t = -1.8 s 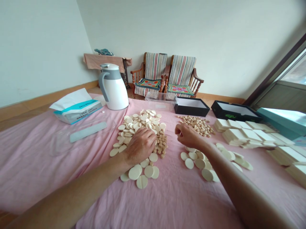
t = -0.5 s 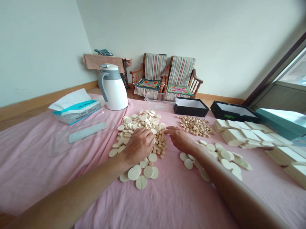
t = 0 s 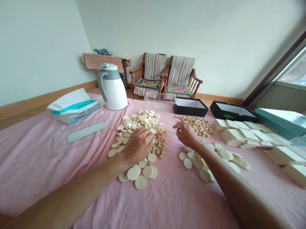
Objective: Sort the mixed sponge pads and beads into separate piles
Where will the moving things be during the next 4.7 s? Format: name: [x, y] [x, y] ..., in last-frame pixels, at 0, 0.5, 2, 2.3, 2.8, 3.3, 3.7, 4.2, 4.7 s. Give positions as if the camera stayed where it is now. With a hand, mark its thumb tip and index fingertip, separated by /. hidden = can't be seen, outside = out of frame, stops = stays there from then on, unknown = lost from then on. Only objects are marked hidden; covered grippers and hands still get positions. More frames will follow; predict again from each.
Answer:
small wooden bead: hidden hidden [164, 140] [177, 133] hidden hidden hidden hidden hidden
right hand: [178, 131]/[171, 129] [180, 132]/[174, 133] [168, 142]/[163, 141] [180, 133]/[176, 131] [166, 143]/[164, 142] [183, 131]/[181, 128] [174, 146]/[169, 145] [181, 132]/[178, 130] [179, 153]/[176, 157]

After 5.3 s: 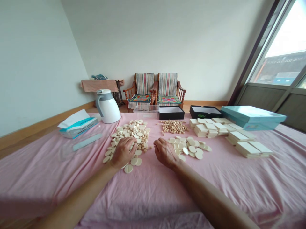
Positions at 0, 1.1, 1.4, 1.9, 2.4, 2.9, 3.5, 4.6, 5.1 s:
left hand: [136, 143]/[139, 141] [132, 140]/[134, 140] stops
right hand: [157, 146]/[155, 147] [154, 149]/[152, 151] [154, 149]/[152, 151] [154, 150]/[152, 152] [154, 150]/[152, 152] [154, 151]/[150, 151] [153, 153]/[149, 151] stops

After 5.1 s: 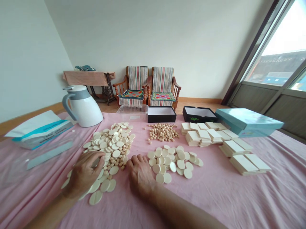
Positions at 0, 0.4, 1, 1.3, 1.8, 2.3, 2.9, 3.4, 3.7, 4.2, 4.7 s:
left hand: [104, 158]/[106, 156] [104, 158]/[106, 156] [103, 160]/[106, 157] [101, 160]/[104, 157] [97, 162]/[102, 158] [105, 169]/[110, 165] [104, 152]/[109, 150] [105, 155]/[109, 155] [105, 155]/[109, 155] [105, 155]/[109, 154] [103, 154]/[107, 153]
right hand: [132, 173]/[129, 170] [131, 176]/[130, 171] [132, 176]/[130, 171] [131, 174]/[129, 171] [135, 174]/[130, 174] [136, 170]/[130, 170] [155, 136]/[153, 136] [130, 145]/[129, 144] [135, 142]/[132, 141] [137, 138]/[134, 135] [127, 143]/[123, 140]

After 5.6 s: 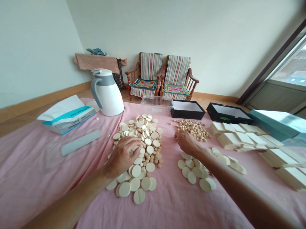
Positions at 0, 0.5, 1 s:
right hand: [179, 139]/[176, 141] [180, 126]/[176, 125] [164, 134]/[161, 131]

